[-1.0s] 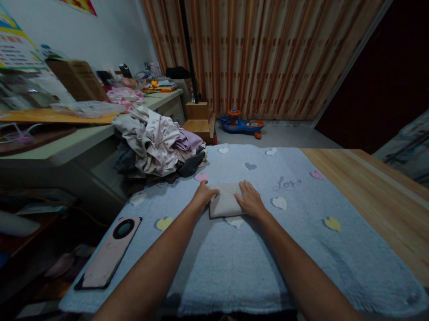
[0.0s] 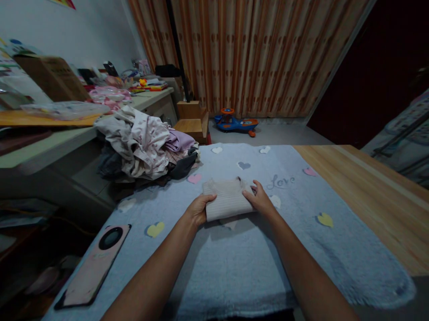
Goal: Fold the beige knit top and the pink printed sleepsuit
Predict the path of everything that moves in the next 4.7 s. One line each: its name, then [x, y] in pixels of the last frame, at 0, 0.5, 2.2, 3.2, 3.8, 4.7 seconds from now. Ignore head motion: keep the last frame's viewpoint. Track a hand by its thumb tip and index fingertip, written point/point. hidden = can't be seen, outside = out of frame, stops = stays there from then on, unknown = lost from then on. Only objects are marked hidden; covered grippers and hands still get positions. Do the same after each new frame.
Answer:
folded beige knit top: [228, 199] [237, 193] hidden [313, 175] [312, 181] [309, 177]
left hand: [218, 198]/[221, 191] [225, 194]/[227, 188] [223, 209]/[227, 201] stops
right hand: [243, 192]/[251, 181] [255, 192]/[254, 189] unknown

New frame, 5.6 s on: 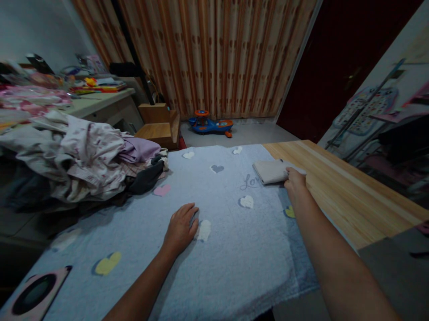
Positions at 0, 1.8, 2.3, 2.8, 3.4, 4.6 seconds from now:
folded beige knit top: [275, 171] [274, 171] [272, 169] [271, 168] [269, 169] [260, 171]

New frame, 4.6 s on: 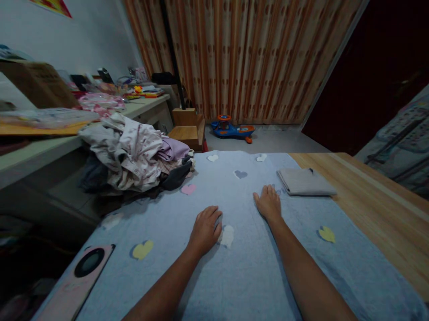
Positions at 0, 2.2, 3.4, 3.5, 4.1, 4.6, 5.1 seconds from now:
pink printed sleepsuit: [137, 149] hidden [182, 177] [186, 178] [200, 191] stops
crumpled cream garment: hidden [139, 153] [139, 153] [139, 153] [150, 155] [158, 151] [146, 148]
right hand: [257, 194]/[267, 187] [233, 206]/[236, 197] stops

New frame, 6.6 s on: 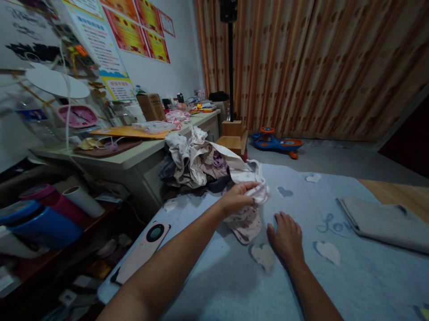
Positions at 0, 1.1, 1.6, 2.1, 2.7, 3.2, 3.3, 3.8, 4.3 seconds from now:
pink printed sleepsuit: [247, 198] [250, 209] [233, 205] [236, 204] [237, 211] [224, 208] [224, 207] [226, 217] [234, 226]
left hand: [256, 204]/[264, 187] [234, 227]/[234, 227] [203, 214]/[209, 206] [217, 218]/[208, 200] [226, 231]/[227, 222] [200, 209]/[205, 203] [200, 209]/[205, 203] [197, 208]/[202, 206] [214, 224]/[210, 203]
right hand: [272, 224]/[275, 216] [272, 224]/[276, 216] [271, 224]/[273, 214] [270, 221]/[271, 213] [260, 205]/[256, 203] [260, 210]/[255, 198] [256, 209]/[251, 202] [278, 213]/[276, 213] [285, 232]/[283, 229]

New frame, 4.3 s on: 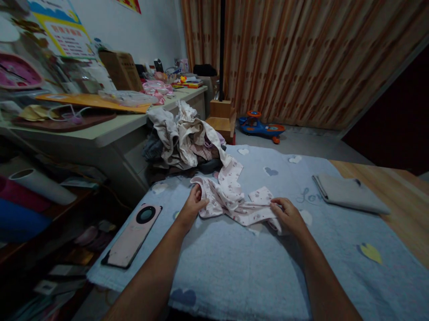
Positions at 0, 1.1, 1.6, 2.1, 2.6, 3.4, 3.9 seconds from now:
pink printed sleepsuit: [229, 202] [225, 208] [229, 210] [231, 222] [229, 222] [224, 227] [218, 223]
left hand: [208, 202]/[203, 183] [199, 203]/[197, 190] [188, 207]/[194, 189] [187, 205]/[190, 193] [183, 202]/[189, 192] [206, 196]/[208, 185] [211, 200]/[209, 187]
right hand: [272, 204]/[270, 202] [275, 207]/[280, 194] [300, 207]/[299, 197] [310, 221]/[313, 210] [303, 221]/[297, 223] [265, 210]/[261, 203] [237, 186]/[233, 182]

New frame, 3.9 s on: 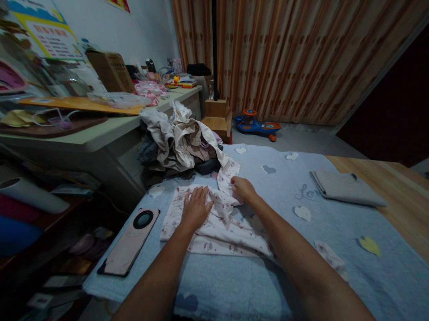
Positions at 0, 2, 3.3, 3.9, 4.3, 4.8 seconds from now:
pink printed sleepsuit: [218, 225] [227, 221] [224, 219] stops
left hand: [210, 201]/[208, 188] [205, 201]/[204, 192] [187, 189]/[180, 177] [180, 203]/[185, 192] [175, 203]/[183, 188] [178, 203]/[180, 196]
right hand: [235, 186]/[232, 182] [287, 189]/[287, 183] [278, 192]/[274, 186] [263, 235]/[262, 236] [261, 228]/[254, 228] [274, 199]/[270, 198]

